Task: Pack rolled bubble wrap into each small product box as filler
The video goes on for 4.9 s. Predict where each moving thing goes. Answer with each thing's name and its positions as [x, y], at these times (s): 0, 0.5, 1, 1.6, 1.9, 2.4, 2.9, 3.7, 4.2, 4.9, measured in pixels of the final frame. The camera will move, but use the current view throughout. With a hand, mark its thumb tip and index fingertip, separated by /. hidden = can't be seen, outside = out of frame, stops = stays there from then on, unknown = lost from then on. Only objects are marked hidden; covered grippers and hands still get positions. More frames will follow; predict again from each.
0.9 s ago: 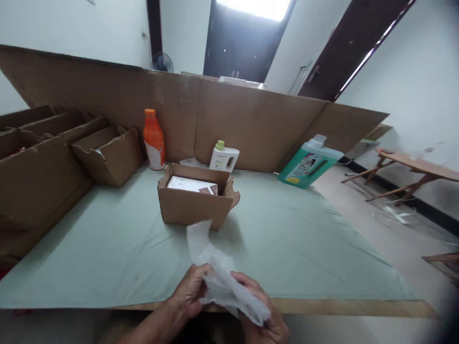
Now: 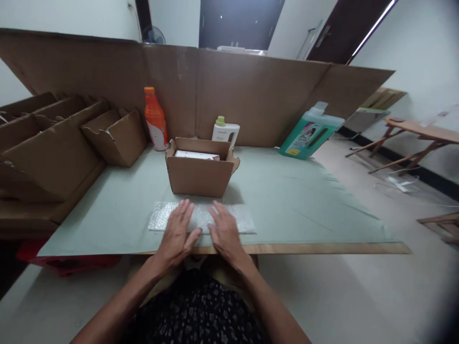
open cardboard box holding a white product package: [201, 169] [201, 169] [208, 156] [208, 152] stops
bubble wrap strip: [202, 218] [205, 219] [207, 221] [201, 222] [205, 221] [214, 239] [208, 233] [209, 219] [208, 219] [210, 215]
left hand: [194, 226]/[192, 205] [170, 206]/[166, 190] [188, 170]/[185, 159] [195, 231]/[200, 215] [174, 211]/[172, 200] [185, 194]/[185, 198] [185, 248]/[205, 229] [200, 239]/[201, 247] [196, 238]/[196, 220] [199, 236]/[204, 222]
right hand: [212, 223]/[208, 208] [241, 208]/[241, 200] [225, 174]/[225, 164] [232, 221]/[226, 211] [243, 216]/[242, 206] [239, 259]/[236, 231] [228, 262]/[216, 260] [228, 253]/[233, 225] [215, 234]/[220, 217] [216, 231]/[210, 228]

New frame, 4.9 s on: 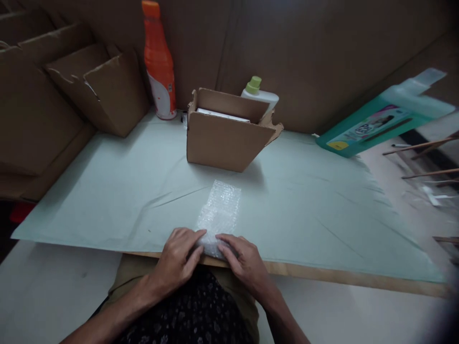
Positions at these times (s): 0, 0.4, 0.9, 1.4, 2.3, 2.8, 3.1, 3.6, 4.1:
bubble wrap strip: [217, 220] [218, 215] [220, 224] [218, 241] [303, 94] [258, 123] [258, 125] [264, 122] [264, 122]
left hand: [200, 248]/[208, 232] [206, 235]/[207, 219] [209, 227]/[206, 209] [218, 250]/[223, 232] [216, 124]/[223, 108] [215, 127]/[217, 132] [215, 127]/[218, 130] [206, 136]/[191, 115] [208, 136]/[198, 128]
right hand: [222, 244]/[214, 237] [221, 246]/[215, 233] [224, 243]/[221, 228] [227, 258]/[231, 224] [325, 87]/[310, 97] [262, 123]/[265, 123] [256, 127]/[260, 133] [275, 145]/[283, 133] [268, 145]/[270, 125]

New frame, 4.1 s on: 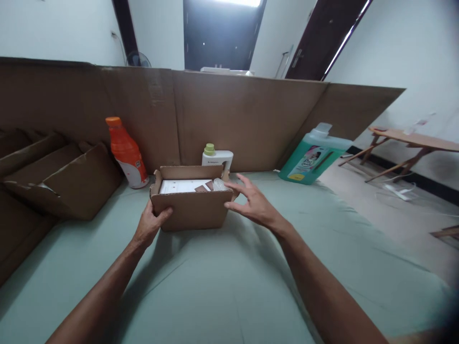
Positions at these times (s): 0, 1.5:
open cardboard box holding a white product package: [192, 201] [157, 235]
left hand: [172, 206]/[165, 195] [138, 260]/[132, 245]
right hand: [229, 205]/[226, 186] [201, 247]/[205, 231]

